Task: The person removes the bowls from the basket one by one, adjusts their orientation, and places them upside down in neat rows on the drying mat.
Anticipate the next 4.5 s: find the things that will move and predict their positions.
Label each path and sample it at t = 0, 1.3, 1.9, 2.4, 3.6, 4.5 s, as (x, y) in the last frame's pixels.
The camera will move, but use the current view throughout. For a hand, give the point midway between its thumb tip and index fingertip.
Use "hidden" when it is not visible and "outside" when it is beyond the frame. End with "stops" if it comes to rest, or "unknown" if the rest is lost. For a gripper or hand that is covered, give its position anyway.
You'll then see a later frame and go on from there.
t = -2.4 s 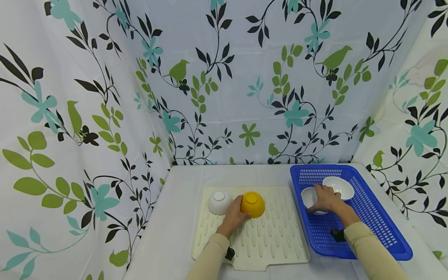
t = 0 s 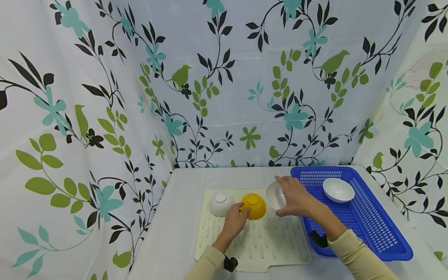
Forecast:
white bowl: (277, 196) (263, 206) (260, 207) (258, 208) (239, 219) (225, 231)
left hand: (243, 205) (253, 206) (248, 208) (243, 206) (226, 219) (215, 230)
right hand: (271, 194) (257, 204) (254, 202) (258, 196) (239, 216) (221, 230)

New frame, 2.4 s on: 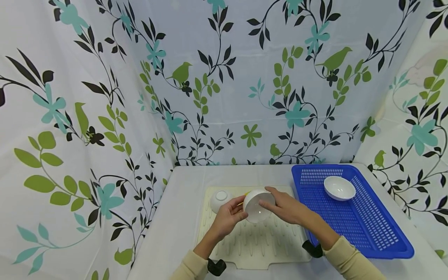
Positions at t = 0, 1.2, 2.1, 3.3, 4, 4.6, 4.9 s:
white bowl: (259, 206) (240, 217) (226, 229) (226, 231) stops
left hand: (244, 204) (226, 217) (216, 228) (219, 231) stops
right hand: (258, 195) (239, 214) (222, 228) (225, 230) (233, 225) (248, 209) (260, 198)

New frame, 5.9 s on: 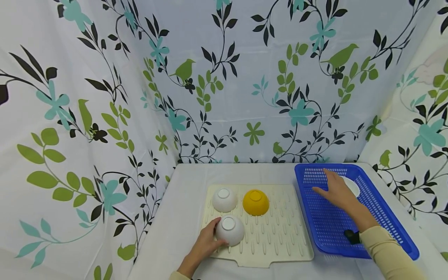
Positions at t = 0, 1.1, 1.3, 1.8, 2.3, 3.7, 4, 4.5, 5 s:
white bowl: (346, 187) (339, 186) (339, 186) (337, 187) (336, 189) (315, 177) (305, 182) (294, 188) (285, 193)
right hand: (314, 179) (336, 185) (336, 185) (334, 184) (335, 186) (310, 175) (301, 179) (289, 184) (281, 190)

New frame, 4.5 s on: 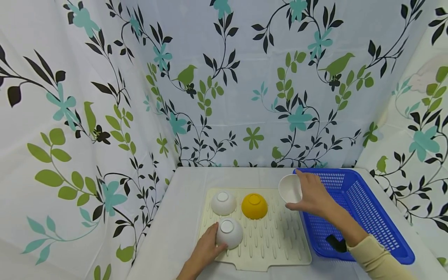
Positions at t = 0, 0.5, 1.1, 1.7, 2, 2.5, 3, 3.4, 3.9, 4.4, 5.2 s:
white bowl: (292, 190) (283, 195) (272, 201) (262, 210) (259, 212) (259, 214) (260, 213) (262, 213) (261, 212) (265, 217) (267, 225)
left hand: (219, 233) (220, 231) (235, 217) (245, 210) (247, 211) (248, 214) (246, 213) (246, 210) (248, 212) (251, 219) (255, 228)
right hand: (287, 187) (279, 192) (266, 200) (255, 207) (253, 209) (253, 211) (255, 207) (261, 201) (263, 205) (265, 211) (265, 220)

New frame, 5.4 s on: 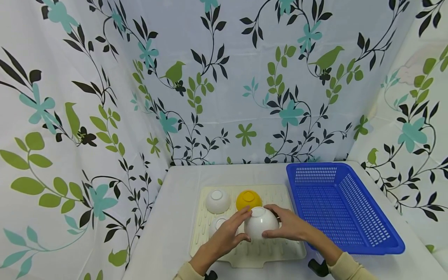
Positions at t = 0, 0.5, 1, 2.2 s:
white bowl: (261, 223) (261, 228) (259, 232) (259, 233)
right hand: (259, 219) (258, 223) (257, 228) (257, 231)

